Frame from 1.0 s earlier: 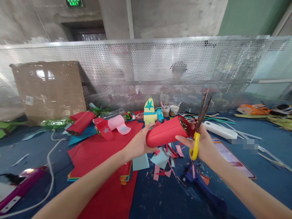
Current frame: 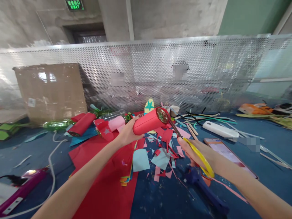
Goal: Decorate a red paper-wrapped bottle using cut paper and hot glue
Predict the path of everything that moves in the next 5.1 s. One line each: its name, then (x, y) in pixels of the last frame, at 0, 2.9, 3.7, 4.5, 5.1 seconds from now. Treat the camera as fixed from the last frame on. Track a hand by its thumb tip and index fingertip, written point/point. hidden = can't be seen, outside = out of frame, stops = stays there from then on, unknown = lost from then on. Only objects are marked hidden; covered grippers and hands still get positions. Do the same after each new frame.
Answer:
red paper-wrapped green bottle: (149, 122) (144, 138) (157, 147) (164, 133) (158, 133)
scissors with yellow and red handles: (183, 139) (185, 143) (192, 134) (193, 125) (190, 125)
left hand: (144, 134)/(141, 120) (128, 162)/(144, 145) (136, 169)/(153, 147) (147, 144)/(150, 123) (142, 134)/(145, 122)
right hand: (175, 139)/(189, 154) (175, 146)/(183, 143) (171, 151)/(176, 134) (182, 129)/(182, 127) (182, 127)/(180, 130)

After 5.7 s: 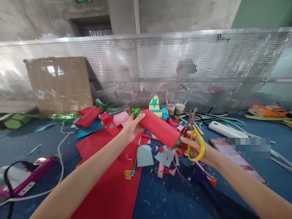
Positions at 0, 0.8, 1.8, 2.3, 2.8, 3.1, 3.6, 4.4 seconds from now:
red paper-wrapped green bottle: (159, 129) (154, 129) (162, 141) (156, 131) (166, 124) (168, 125) stops
scissors with yellow and red handles: (191, 131) (184, 138) (185, 140) (186, 139) (202, 126) (202, 126) (204, 124) (205, 124)
left hand: (146, 115)/(143, 112) (156, 121)/(153, 119) (168, 137)/(164, 127) (149, 118)/(151, 119) (145, 115)/(146, 114) (144, 113)/(146, 114) (142, 113)/(144, 113) (144, 114)/(141, 114)
right hand: (180, 138)/(180, 135) (173, 155)/(167, 146) (170, 145)/(174, 138) (169, 150)/(169, 141) (184, 131)/(188, 129) (184, 131)/(188, 128) (187, 128)/(192, 128) (188, 127)/(191, 126)

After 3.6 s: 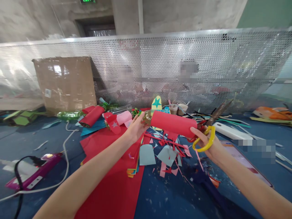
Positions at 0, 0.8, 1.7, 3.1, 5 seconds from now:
red paper-wrapped green bottle: (172, 123) (172, 124) (168, 135) (152, 118) (158, 117)
scissors with yellow and red handles: (208, 125) (209, 124) (203, 127) (187, 143) (190, 138)
left hand: (145, 113)/(147, 113) (147, 114)/(144, 114) (155, 147)/(160, 124) (145, 125)/(141, 113) (154, 130)/(149, 113)
right hand: (190, 128)/(196, 129) (191, 127)/(195, 126) (184, 137)/(189, 130) (181, 147)/(183, 156) (180, 146)/(178, 138)

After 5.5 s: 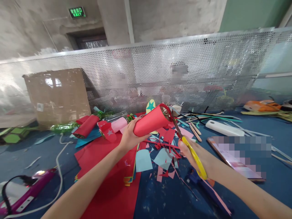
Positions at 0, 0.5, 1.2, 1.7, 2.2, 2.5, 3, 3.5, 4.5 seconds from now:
red paper-wrapped green bottle: (150, 122) (150, 122) (154, 124) (150, 122) (147, 123) (151, 128) (148, 130) (142, 131) (140, 138)
scissors with yellow and red handles: (183, 139) (183, 140) (185, 137) (187, 136) (187, 136) (185, 138) (184, 139) (183, 140) (182, 145)
left hand: (147, 134)/(141, 118) (148, 134)/(141, 118) (151, 139)/(146, 122) (150, 139)/(147, 123) (144, 139)/(143, 130) (145, 143)/(146, 134) (141, 146)/(146, 133) (131, 141)/(145, 141) (124, 145)/(148, 146)

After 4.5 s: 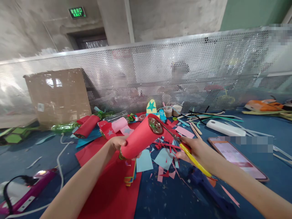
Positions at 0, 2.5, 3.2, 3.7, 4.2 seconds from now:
red paper-wrapped green bottle: (141, 138) (154, 125) stops
scissors with yellow and red handles: (182, 145) (194, 128) (188, 140) (188, 139) (188, 137)
left hand: (124, 145)/(149, 146) (148, 137)/(146, 120) (151, 138)/(148, 122) (154, 140)/(150, 125) (154, 141)/(150, 124)
right hand: (173, 151)/(182, 152) (184, 128)/(189, 139) (179, 136)/(185, 152) (179, 136)/(189, 151) (177, 137)/(190, 149)

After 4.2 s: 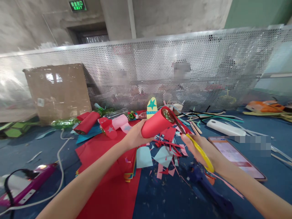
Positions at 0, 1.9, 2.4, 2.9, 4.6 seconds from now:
red paper-wrapped green bottle: (156, 123) hidden (150, 132) (150, 131) (141, 141)
scissors with yellow and red handles: (188, 136) (186, 142) (185, 141) (185, 140) (180, 151)
right hand: (177, 136)/(190, 148) (183, 145)/(185, 154) (179, 143)/(182, 152) (177, 140)/(189, 151) (173, 157)/(172, 159)

